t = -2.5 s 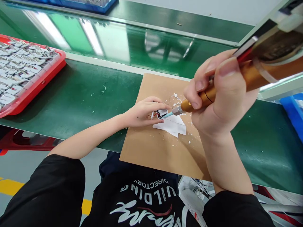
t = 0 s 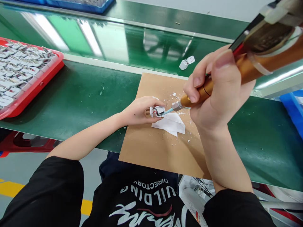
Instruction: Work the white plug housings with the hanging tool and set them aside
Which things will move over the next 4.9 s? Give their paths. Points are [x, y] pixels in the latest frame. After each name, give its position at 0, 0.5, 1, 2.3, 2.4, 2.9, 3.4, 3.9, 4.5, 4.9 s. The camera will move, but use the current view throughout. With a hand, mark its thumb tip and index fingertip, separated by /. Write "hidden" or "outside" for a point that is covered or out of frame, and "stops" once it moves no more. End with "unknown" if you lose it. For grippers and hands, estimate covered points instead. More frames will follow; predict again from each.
orange hanging dispenser tool: [241, 69] [241, 68] [241, 68] [253, 48] [252, 49] [265, 52] [286, 49] [260, 71] [253, 71] [254, 72]
white plug housing: [158, 112] [158, 111] [159, 113] hidden hidden [26, 24] stops
white plug housing: [186, 64] [186, 64] [186, 64] [160, 50] [162, 63] [156, 90] [159, 88] [161, 113] [156, 118] [158, 117]
left hand: [161, 119]/[165, 109] [161, 118]/[164, 108] [160, 117]/[163, 110] [155, 57]/[155, 54] [153, 66]/[154, 61] [152, 95]/[148, 90] [153, 96]/[152, 86] [164, 115]/[171, 105] [164, 120]/[166, 111] [165, 120]/[167, 110]
right hand: [217, 46]/[211, 76] [233, 42]/[203, 69] [243, 37]/[204, 72] [221, 49]/[207, 64] [221, 48]/[208, 64] [224, 48]/[211, 69] [213, 59]/[207, 78] [218, 57]/[209, 78] [217, 57]/[211, 77] [223, 55]/[215, 78]

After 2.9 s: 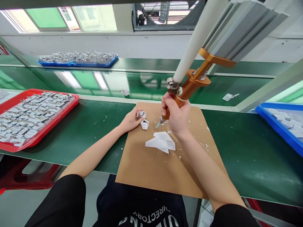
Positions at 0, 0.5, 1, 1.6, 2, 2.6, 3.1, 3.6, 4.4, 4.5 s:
orange hanging dispenser tool: [185, 93] [183, 94] [174, 104] [173, 104] [174, 104] [174, 104] [175, 104] stops
white plug housing: [141, 115] [134, 114] [137, 130] [131, 133] [132, 132] stops
left hand: [143, 119]/[140, 115] [141, 119]/[139, 112] [151, 134]/[155, 125] [152, 137]/[151, 130] [152, 137]/[152, 129] [152, 136]/[154, 128] [149, 134]/[156, 126] [150, 135]/[156, 125] stops
right hand: [164, 93]/[166, 101] [159, 99]/[161, 107] [157, 99]/[160, 107] [159, 99]/[161, 107] [160, 98]/[164, 107] [159, 97]/[164, 107] [161, 95]/[165, 107] stops

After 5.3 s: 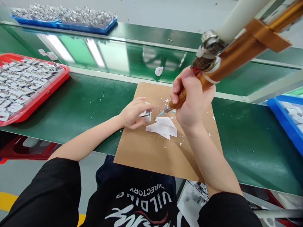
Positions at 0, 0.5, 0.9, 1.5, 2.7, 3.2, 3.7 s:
orange hanging dispenser tool: [206, 78] [214, 70] [209, 72] [215, 72] [201, 81] [199, 81] [199, 86]
white plug housing: hidden [135, 89] [130, 79] [127, 72] stops
white plug housing: [159, 71] [159, 71] [151, 86] [145, 97] [141, 95] [138, 89] [151, 112]
right hand: [189, 61]/[182, 85] [182, 70]/[178, 83] [181, 71]/[178, 82] [185, 67]/[182, 84] [185, 65]/[187, 75] [182, 63]/[184, 78] [188, 60]/[183, 77]

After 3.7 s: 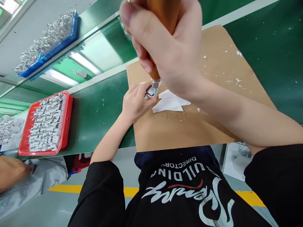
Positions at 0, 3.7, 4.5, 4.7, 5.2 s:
orange hanging dispenser tool: [163, 11] outside outside outside outside
white plug housing: [150, 92] [157, 100] [123, 50] [117, 50] [92, 53]
left hand: [154, 93]/[151, 85] [159, 102]/[158, 94] [128, 54]/[125, 49] [126, 56]/[122, 47] [150, 93]/[149, 86]

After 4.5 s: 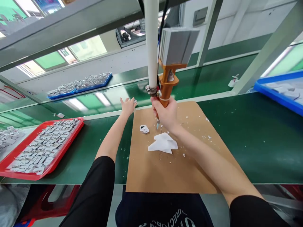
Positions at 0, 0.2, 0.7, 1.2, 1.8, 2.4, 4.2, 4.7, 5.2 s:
orange hanging dispenser tool: [166, 92] [165, 91] [167, 92] [167, 90] [165, 93] [172, 86] [164, 94] [158, 102] [160, 100]
white plug housing: [134, 102] [132, 103] [120, 106] stops
white plug housing: [144, 129] [144, 129] [141, 129] [140, 115] [135, 100] [110, 105] stops
white plug housing: [233, 83] [233, 83] [233, 83] [233, 83] [233, 83] [233, 83] [233, 83] [176, 93] [144, 120]
white folded paper: [163, 143] [163, 143] [163, 143] [163, 143] [163, 143] [163, 143] hidden [154, 130] [154, 130]
left hand: [136, 102]/[135, 99] [135, 104]/[134, 98] [147, 132]/[147, 127] [140, 119]/[138, 116] [137, 105]/[131, 104] [143, 112]/[143, 108] unknown
right hand: [151, 95]/[154, 100] [151, 95]/[154, 100] [149, 95]/[154, 101] [152, 96]/[153, 100] [149, 101]/[152, 105] [155, 93]/[159, 99] [150, 99]/[152, 102] [144, 106]/[146, 109] unknown

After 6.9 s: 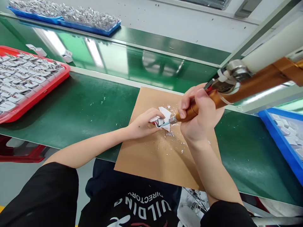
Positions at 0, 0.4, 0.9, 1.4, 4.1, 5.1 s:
orange hanging dispenser tool: [224, 96] [224, 96] [224, 96] [226, 96] [219, 85] [218, 97]
white plug housing: [159, 122] [158, 122] [157, 122] [157, 123] [175, 85] [175, 85]
left hand: [161, 128]/[164, 119] [161, 128]/[164, 119] [155, 127]/[162, 121] [155, 127]/[162, 121] [152, 110]/[153, 111] [150, 126]/[155, 122]
right hand: [201, 84]/[193, 100] [201, 86]/[193, 101] [203, 85]/[191, 100] [204, 84]/[194, 101] [195, 88]/[187, 95] [204, 83]/[192, 96]

